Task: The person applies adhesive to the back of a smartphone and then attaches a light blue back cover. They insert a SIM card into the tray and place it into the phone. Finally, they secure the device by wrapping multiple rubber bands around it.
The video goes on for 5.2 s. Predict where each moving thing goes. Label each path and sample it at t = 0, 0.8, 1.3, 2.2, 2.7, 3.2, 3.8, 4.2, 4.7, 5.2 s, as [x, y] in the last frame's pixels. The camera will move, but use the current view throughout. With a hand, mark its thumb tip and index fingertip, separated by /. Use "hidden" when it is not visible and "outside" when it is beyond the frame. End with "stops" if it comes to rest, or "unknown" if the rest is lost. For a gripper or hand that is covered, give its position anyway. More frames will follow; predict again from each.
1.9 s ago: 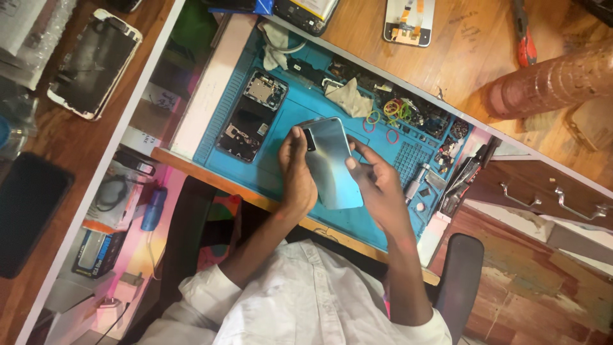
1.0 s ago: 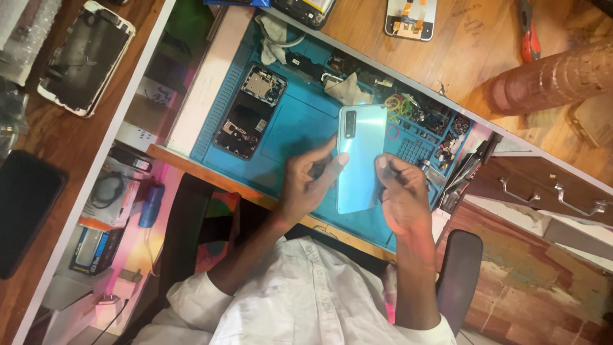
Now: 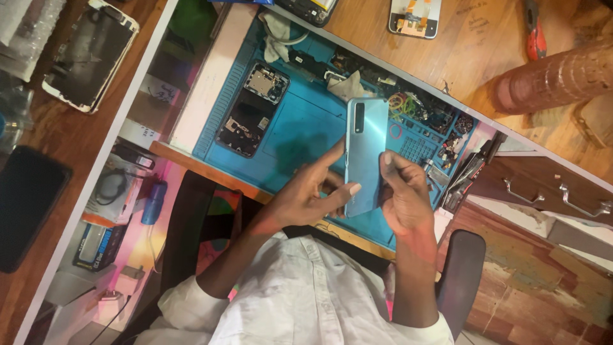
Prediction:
light blue smartphone: [365, 156] [353, 140] [343, 137] [349, 153] [349, 165] [353, 169] [359, 172] [360, 171] [362, 171] [361, 178]
left hand: [356, 192]/[353, 129] [343, 187]/[332, 124] [326, 161]/[323, 122] [334, 179]/[331, 142] [331, 169]/[335, 156] [343, 172]/[343, 156] [348, 179]/[342, 131] [347, 196]/[339, 134] [348, 180]/[344, 134] [352, 172]/[357, 121]
right hand: [386, 156]/[373, 164] [380, 178]/[372, 143] [363, 194]/[363, 144] [377, 169]/[368, 146] [373, 160]/[359, 154] [376, 157]/[361, 159] [384, 149]/[365, 143] [385, 147]/[366, 146] [388, 148]/[368, 151] [391, 146]/[373, 154]

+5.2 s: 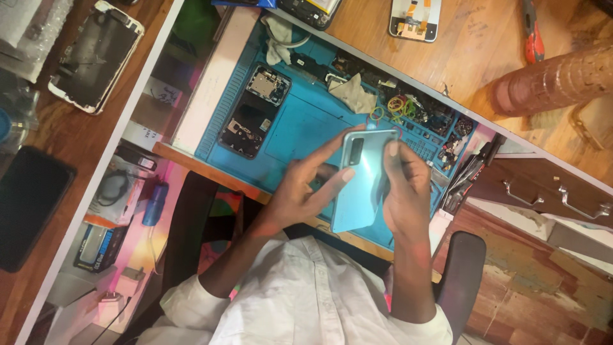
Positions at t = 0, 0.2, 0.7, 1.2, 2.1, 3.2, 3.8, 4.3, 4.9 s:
light blue smartphone: [362, 179] [364, 178] [358, 184] [348, 189] [356, 187] [344, 165] [260, 164] [246, 177] [273, 183]
left hand: [353, 173]/[358, 124] [352, 176]/[351, 124] [347, 192]/[345, 146] [346, 145]/[339, 150] [352, 206]/[345, 150] [342, 217]/[318, 144] [272, 159]/[254, 130] [263, 171]/[264, 155] [292, 180]/[297, 178]
right hand: [391, 148]/[374, 156] [395, 144]/[375, 149] [393, 137]/[376, 152] [375, 145]/[365, 163] [391, 149]/[374, 156] [355, 213]/[354, 163] [326, 173]/[324, 157] [323, 181]/[321, 170] [313, 179]/[311, 169]

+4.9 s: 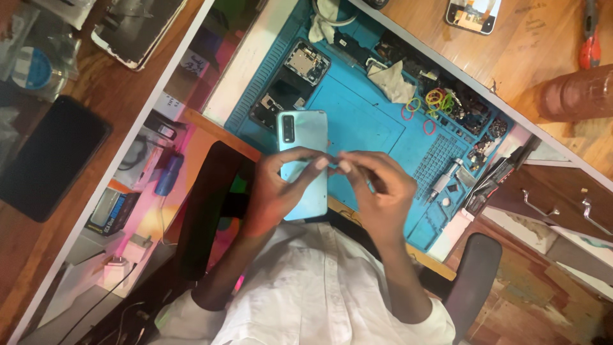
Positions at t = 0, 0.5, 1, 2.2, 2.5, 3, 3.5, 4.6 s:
light blue smartphone: [303, 165] [300, 166] [286, 160] [273, 158] [275, 157] [291, 158] [297, 160] [302, 162]
SIM card tray: [333, 162] [331, 166] [326, 160] [310, 152] [314, 153] [333, 161] [338, 162] [335, 167]
white SIM card: hidden hidden hidden [326, 160] [334, 163] [350, 168] [353, 161] [341, 167]
left hand: [324, 164]/[328, 163] [324, 172]/[324, 172] [317, 158]/[312, 161] [297, 155]/[298, 155] [303, 155]/[299, 156] [321, 161]/[315, 161] [325, 164]/[320, 164] [327, 170]/[318, 168]
right hand: [344, 166]/[344, 155] [338, 171]/[336, 165] [338, 178]/[341, 159] [352, 172]/[332, 157] [346, 167]/[336, 154] [357, 173]/[356, 163] [360, 164]/[352, 150] [349, 170]/[342, 161]

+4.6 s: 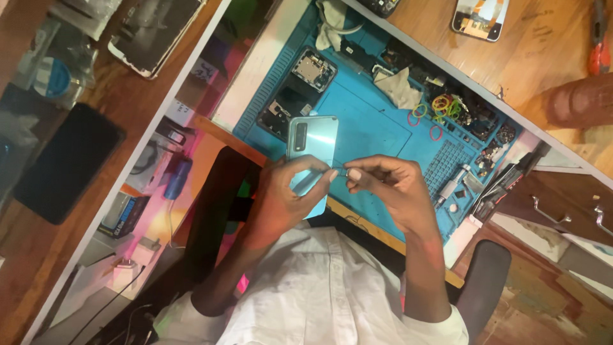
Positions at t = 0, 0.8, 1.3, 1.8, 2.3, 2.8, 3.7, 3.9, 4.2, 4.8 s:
light blue smartphone: [308, 167] [290, 164] [303, 165] [306, 166] [309, 169] [310, 169] [301, 168] [298, 171] [299, 169] [312, 163]
SIM card tray: [341, 172] [326, 162] [341, 160] [341, 156] [341, 162] [341, 163] [337, 164] [332, 165] [332, 163] [351, 160]
white SIM card: [347, 172] [333, 161] [348, 160] [348, 152] [347, 157] [354, 115] [354, 115] [354, 115] [352, 114] [362, 157]
white SIM card: hidden hidden [357, 171] [344, 165] [345, 162] [346, 159] hidden hidden hidden hidden
left hand: [333, 174]/[325, 173] [315, 163]/[312, 163] [330, 164]/[328, 163] [331, 161]/[329, 159] [336, 167]/[335, 164] [334, 169]/[329, 167] [327, 169]/[320, 176] [326, 170]/[316, 177] [326, 166]/[317, 171] [341, 163]/[333, 171]
right hand: [355, 174]/[348, 166] [344, 180]/[338, 170] [363, 176]/[368, 164] [347, 174]/[347, 165] [352, 167]/[351, 155] [352, 167]/[348, 159] [348, 167]/[336, 154] [371, 134]/[368, 114] [359, 119]/[359, 110] [366, 161]/[364, 162]

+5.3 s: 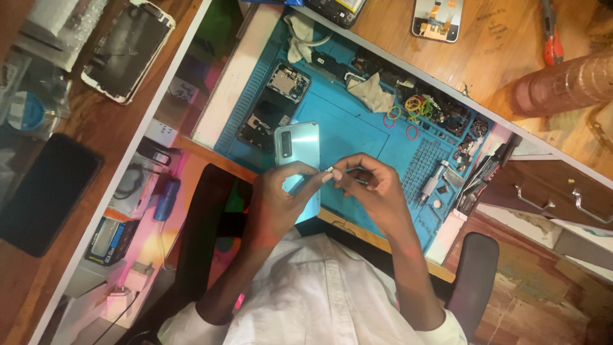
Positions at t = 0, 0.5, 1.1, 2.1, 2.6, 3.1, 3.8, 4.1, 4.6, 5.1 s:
light blue smartphone: [298, 173] [302, 175] [306, 175] [316, 177] [319, 165] [328, 167] [328, 168] [328, 174] [324, 186] [323, 187]
SIM card tray: [331, 172] [333, 171] [338, 167] [365, 185] [341, 219] [339, 233] [343, 226] [342, 234] [356, 215] [353, 223]
white SIM card: [330, 170] [333, 169] [338, 166] [365, 183] [340, 217] hidden hidden hidden hidden hidden
left hand: [328, 176]/[319, 178] [330, 178]/[322, 179] [332, 174]/[326, 174] [326, 209]/[336, 194] [315, 192]/[315, 196] [323, 206]/[317, 202] [327, 201]/[327, 200] [329, 207]/[325, 206] [334, 202]/[338, 191] [318, 206]/[341, 201]
right hand: [336, 176]/[335, 172] [337, 173]/[334, 164] [345, 172]/[337, 166] [372, 192]/[365, 179] [354, 221]/[346, 215] [346, 229]/[340, 229] [350, 224]/[344, 225] [348, 230]/[344, 233] [364, 208]/[358, 218] [357, 210]/[354, 222]

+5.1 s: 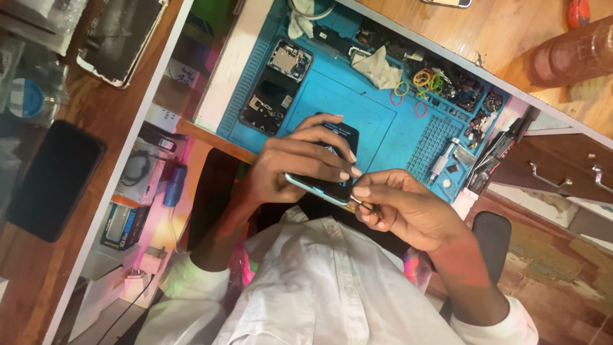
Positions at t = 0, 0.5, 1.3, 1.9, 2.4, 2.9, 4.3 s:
light blue smartphone: [326, 165] [322, 170] [318, 157] [317, 152] [316, 165] [330, 145] [353, 152]
red rubber band: [420, 108] [420, 108] [420, 108] [420, 108] [420, 108] [420, 108] [397, 176]
left hand: [321, 185]/[344, 179] [316, 201]/[342, 189] [334, 200]/[340, 185] [331, 193]/[340, 169] [333, 168]/[332, 157] [344, 133]/[352, 88] [375, 157]/[371, 145]
right hand: [362, 189]/[360, 200] [360, 194]/[354, 205] [355, 201]/[354, 195] [357, 184]/[346, 187] [356, 173]/[375, 152] [374, 160]/[366, 159] [436, 179]/[420, 163]

